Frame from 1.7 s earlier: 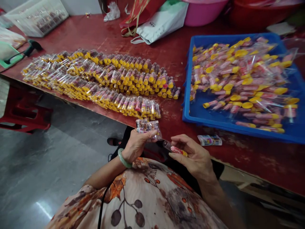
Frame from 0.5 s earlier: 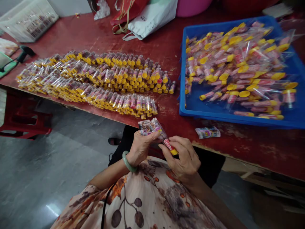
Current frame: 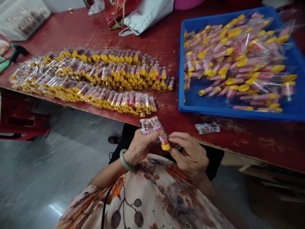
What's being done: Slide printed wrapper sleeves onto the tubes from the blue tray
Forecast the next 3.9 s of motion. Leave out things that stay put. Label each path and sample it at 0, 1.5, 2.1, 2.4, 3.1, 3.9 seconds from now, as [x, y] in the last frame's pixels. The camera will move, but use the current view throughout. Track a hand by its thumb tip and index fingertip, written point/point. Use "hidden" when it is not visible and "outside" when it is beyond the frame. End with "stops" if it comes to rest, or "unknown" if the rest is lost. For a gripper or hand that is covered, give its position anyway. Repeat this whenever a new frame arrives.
stack of printed wrapper sleeves: [148, 125] [156, 133] [95, 103] [102, 105] [127, 114] [163, 125]
pink tube with yellow cap: [163, 139] [167, 136] [100, 100] hidden hidden hidden
pink tube with yellow cap: [205, 91] [205, 91] [205, 91] [205, 91] hidden [188, 145]
left hand: [160, 132]/[159, 132] [171, 144]/[170, 142] [110, 104]/[107, 112] [107, 100]/[100, 104] [134, 113]/[134, 114] [176, 135]/[172, 132]
right hand: [172, 145]/[170, 141] [175, 149]/[172, 148] [170, 143]/[170, 146] [168, 145]/[167, 147] unknown

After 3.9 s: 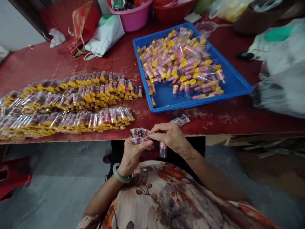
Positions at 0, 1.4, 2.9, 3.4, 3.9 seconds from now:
stack of printed wrapper sleeves: [139, 135] [136, 136] [143, 144] [143, 146] [144, 146]
pink tube with yellow cap: [163, 147] [161, 151] [152, 149] stops
left hand: [152, 141]/[149, 139] [144, 136]/[145, 136] [156, 152]/[156, 149] [158, 154]/[157, 149] [157, 154]/[157, 149]
right hand: [148, 134]/[150, 137] [158, 150]/[163, 146] [163, 154]/[160, 154] stops

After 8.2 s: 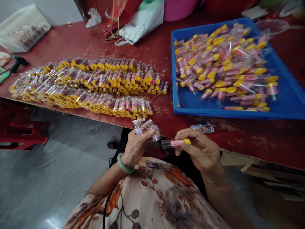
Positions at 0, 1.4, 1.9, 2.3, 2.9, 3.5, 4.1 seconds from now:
stack of printed wrapper sleeves: [146, 128] [145, 132] [149, 134] [152, 136] [162, 147] [166, 142] [165, 143]
pink tube with yellow cap: [176, 143] [174, 154] [175, 155] [170, 152] [176, 152] [179, 148] [177, 148]
left hand: [155, 130]/[152, 127] [161, 137]/[154, 134] [164, 142]/[158, 139] [168, 146]/[161, 142] [186, 163]/[176, 156] [182, 152]/[178, 151] [178, 152]/[178, 149]
right hand: [183, 144]/[181, 139] [175, 163]/[181, 160] [175, 163]/[178, 160] [178, 167]/[177, 157] [190, 165]/[185, 163] [189, 159]/[189, 160] [176, 163]/[188, 140]

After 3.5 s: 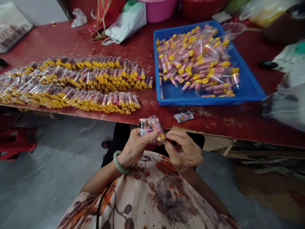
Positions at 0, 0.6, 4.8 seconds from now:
right hand: [167, 139]/[166, 138] [157, 144]/[163, 121] unknown

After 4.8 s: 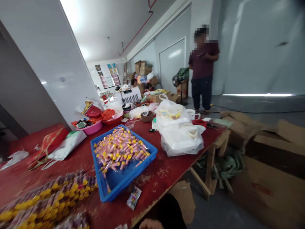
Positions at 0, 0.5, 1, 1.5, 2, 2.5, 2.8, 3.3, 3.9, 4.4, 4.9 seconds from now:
stack of printed wrapper sleeves: hidden hidden [143, 219] [136, 199] [141, 206] [140, 201] [140, 198] [153, 214] [158, 212] [155, 215] outside
pink tube with yellow cap: hidden hidden outside outside [166, 227] [159, 228] [154, 222] [163, 220] [169, 217] [166, 221] outside

